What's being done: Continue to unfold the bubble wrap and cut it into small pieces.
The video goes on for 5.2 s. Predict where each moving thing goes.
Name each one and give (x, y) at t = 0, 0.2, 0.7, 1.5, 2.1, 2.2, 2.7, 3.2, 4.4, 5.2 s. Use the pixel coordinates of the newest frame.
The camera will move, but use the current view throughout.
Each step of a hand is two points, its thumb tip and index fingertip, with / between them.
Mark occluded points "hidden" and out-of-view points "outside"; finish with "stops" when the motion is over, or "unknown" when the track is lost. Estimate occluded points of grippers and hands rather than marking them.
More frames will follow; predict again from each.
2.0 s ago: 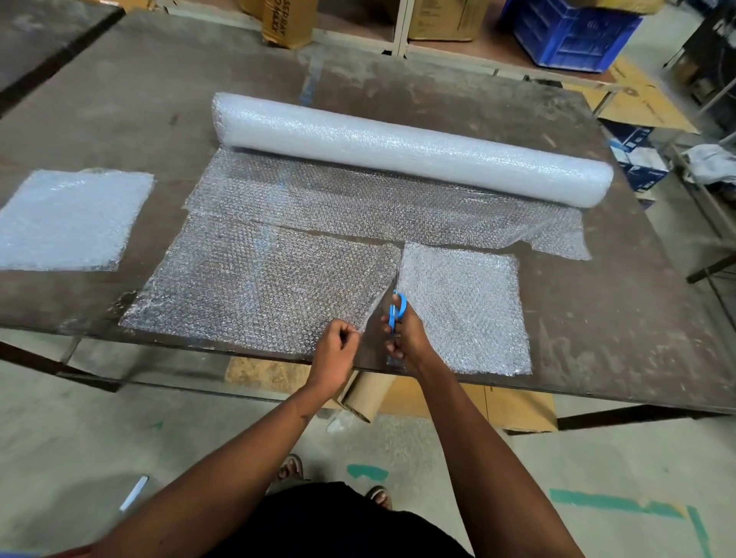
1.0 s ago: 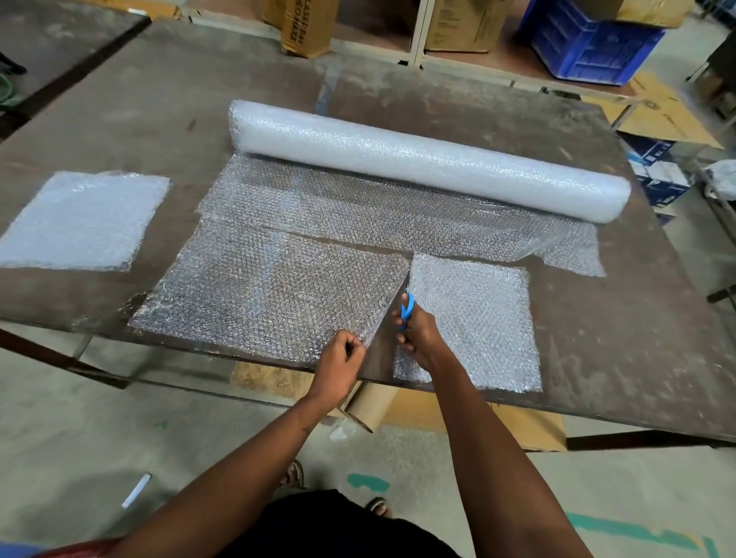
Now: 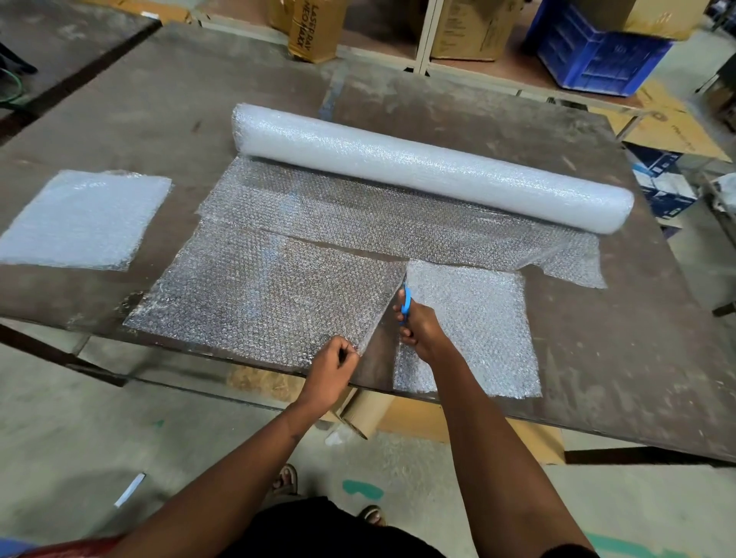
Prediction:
blue-handled scissors: (406, 293) (414, 296) (426, 313) (461, 303) (414, 278) (387, 274) (269, 268) (285, 286) (264, 285) (240, 309)
stack of bubble wrap squares: (468, 329) (468, 329) (469, 343) (487, 346) (433, 315) (413, 311) (330, 300) (333, 304) stops
single clear bubble wrap sheet: (271, 297) (272, 297) (269, 293) (253, 293) stops
left hand: (353, 356)/(349, 360) (359, 360)/(355, 360) (394, 359)/(383, 342) (433, 342)/(424, 342) (386, 304)/(378, 266) (370, 298)/(357, 263) (285, 279)/(282, 269) (286, 319)/(277, 270) (250, 311)/(258, 286) (237, 308)/(249, 287)
right hand: (402, 294)/(395, 313) (412, 303)/(408, 324) (429, 323)/(433, 340) (464, 302)/(451, 316) (411, 282)/(393, 303) (375, 277)/(366, 300) (265, 280)/(270, 299) (274, 294)/(279, 309) (257, 306)/(269, 302) (236, 321)/(250, 307)

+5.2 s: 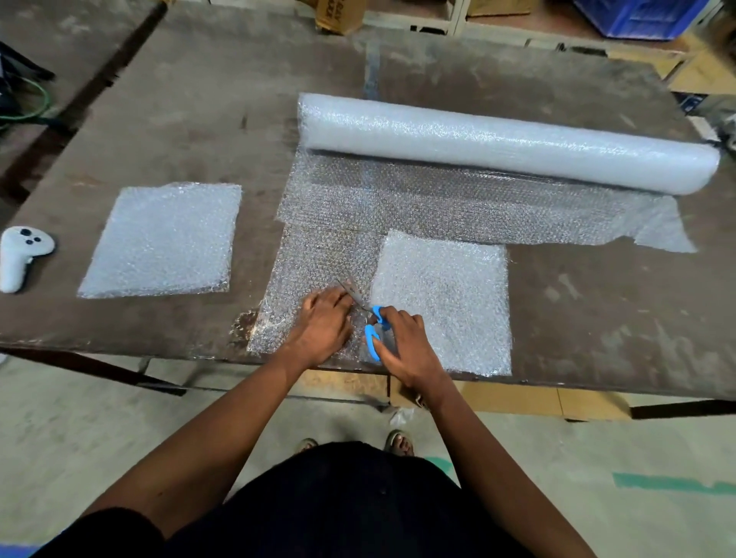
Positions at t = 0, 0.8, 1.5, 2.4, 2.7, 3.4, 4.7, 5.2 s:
blue-handled scissors: (370, 320) (473, 293) (463, 270) (441, 287) (429, 295) (422, 303) (389, 334) (383, 386)
stack of bubble wrap squares: (442, 303) (459, 295) (470, 277) (468, 287) (460, 302) (457, 304) (452, 306) (449, 308)
left hand: (351, 317)/(355, 293) (446, 282)/(437, 282) (430, 281)/(444, 287) (427, 292)/(445, 299) (419, 294)/(427, 303) (404, 307)/(395, 273) (366, 369)/(370, 348) (363, 364)/(368, 350)
right hand: (374, 334)/(377, 316) (461, 308)/(464, 290) (454, 298)/(468, 277) (432, 313)/(453, 298) (422, 317)/(443, 305) (418, 324)/(436, 314) (382, 344)/(380, 358) (380, 390)/(370, 421)

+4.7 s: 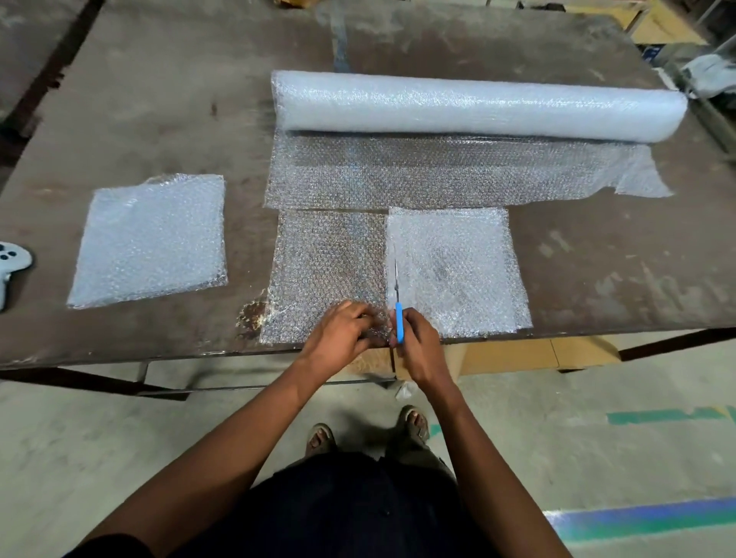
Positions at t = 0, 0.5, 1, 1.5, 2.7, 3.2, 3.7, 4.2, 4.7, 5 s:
blue-handled scissors: (398, 305) (399, 356) (402, 385) (396, 379) (387, 349) (385, 337) (386, 326) (392, 322) (393, 308) (387, 311)
left hand: (378, 342)/(378, 322) (375, 338)/(378, 324) (376, 331)/(373, 324) (376, 325)/(373, 322) (369, 322)/(367, 321) (367, 321)/(365, 322) (367, 322)/(366, 322) (349, 305)/(348, 303) (350, 306)/(353, 298) (352, 310)/(359, 304)
right hand: (392, 315)/(392, 330) (397, 359)/(391, 390) (403, 387)/(393, 416) (395, 382)/(385, 412) (384, 349)/(373, 376) (380, 339)/(373, 364) (381, 325)/(372, 348) (393, 323)/(381, 359) (394, 306)/(382, 338) (385, 308)/(378, 333)

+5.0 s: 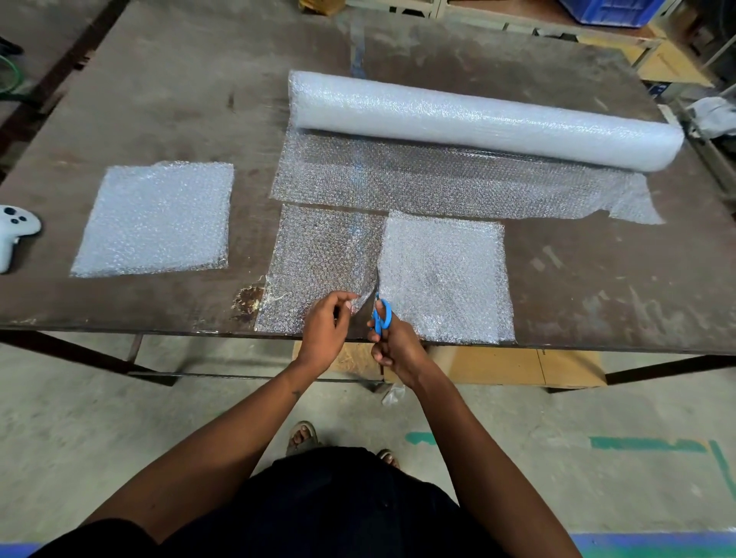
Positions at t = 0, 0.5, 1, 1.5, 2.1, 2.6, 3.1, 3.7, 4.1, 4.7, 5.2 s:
blue-handled scissors: (379, 307) (378, 298) (375, 294) (378, 292) (379, 277) (382, 268) (380, 261) (383, 250) (384, 249) (383, 239) (380, 243)
left hand: (346, 304)/(353, 298) (345, 308)/(361, 295) (344, 307)/(356, 298) (334, 303)/(352, 299) (336, 304)/(353, 301) (336, 305)/(353, 302) (335, 304)/(352, 302) (334, 305)/(350, 302) (338, 305)/(353, 304) (338, 307)/(353, 307) (351, 304)/(337, 282)
right hand: (377, 303)/(369, 328) (375, 292)/(364, 319) (371, 296)/(363, 319) (380, 289)/(365, 319) (376, 275)/(369, 300) (382, 266)/(371, 293) (378, 261)/(371, 285) (383, 248)/(373, 276) (378, 247)/(376, 271) (376, 237)/(375, 260) (376, 245)/(375, 268)

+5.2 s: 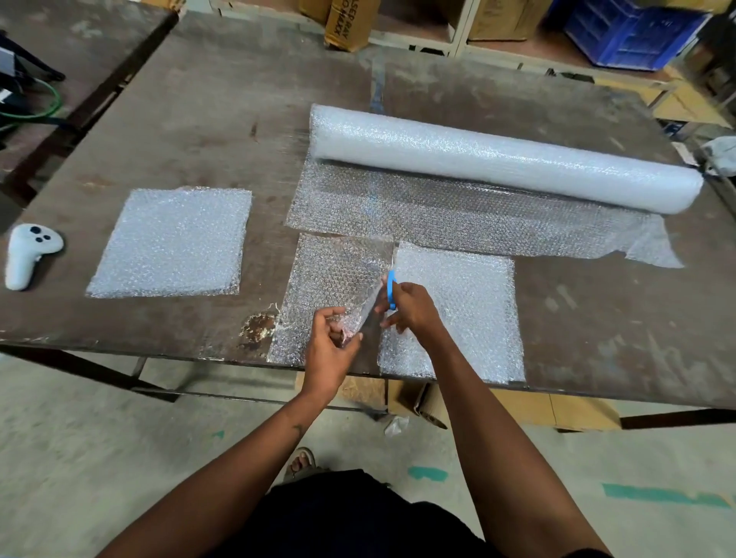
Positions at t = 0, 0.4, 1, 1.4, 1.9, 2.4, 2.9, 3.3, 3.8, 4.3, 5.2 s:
blue-handled scissors: (391, 277) (415, 264) (499, 274) (510, 281) (499, 276) (476, 295) (479, 304) (535, 296) (557, 304) stops
stack of bubble wrap squares: (453, 312) (453, 312) (453, 312) (453, 312) (453, 312) (453, 312) (453, 312) (468, 316) stops
single clear bubble wrap sheet: (332, 298) (364, 300) (443, 305) (448, 311) (467, 315) stops
left hand: (359, 338)/(346, 314) (397, 323)/(403, 301) (485, 324)/(496, 303) (484, 353)/(499, 328) (500, 343)/(490, 328) (454, 340)/(404, 338) (440, 333)/(433, 342) (433, 318)/(425, 326) (445, 341)/(421, 310) (479, 344)/(456, 309) (432, 325)/(409, 294)
right hand: (387, 279)/(385, 302) (399, 272)/(405, 293) (488, 274)/(481, 285) (501, 287)/(498, 308) (503, 293)/(509, 299) (491, 310)/(493, 304) (498, 318)/(498, 306) (544, 309)/(551, 306) (561, 314)/(571, 320) (562, 316)/(568, 314) (445, 305)/(441, 294)

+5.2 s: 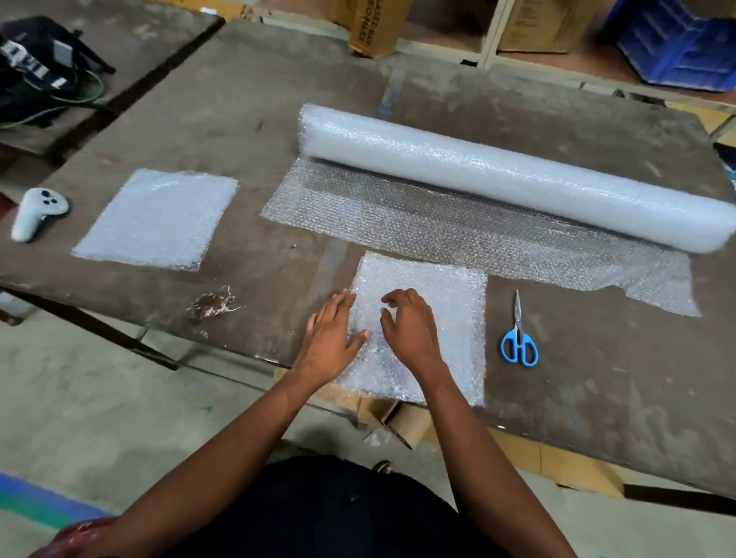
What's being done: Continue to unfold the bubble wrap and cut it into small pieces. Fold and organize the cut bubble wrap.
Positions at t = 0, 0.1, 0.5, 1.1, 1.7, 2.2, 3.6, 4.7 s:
stack of bubble wrap squares: (160, 219) (160, 219) (160, 219) (160, 215) (211, 196) (370, 252) (426, 333) (421, 318)
left hand: (367, 330)/(352, 295) (339, 318)/(327, 289) (204, 270)/(198, 252) (126, 235)/(84, 227) (175, 193)/(178, 196) (320, 263)/(322, 239) (397, 280)/(380, 257) (404, 267)/(404, 262)
right hand: (386, 311)/(385, 300) (355, 303)/(355, 292) (219, 267)/(225, 259) (184, 239)/(204, 244) (246, 222)/(257, 212) (416, 288)/(438, 241) (422, 326)/(442, 305) (426, 297)/(444, 275)

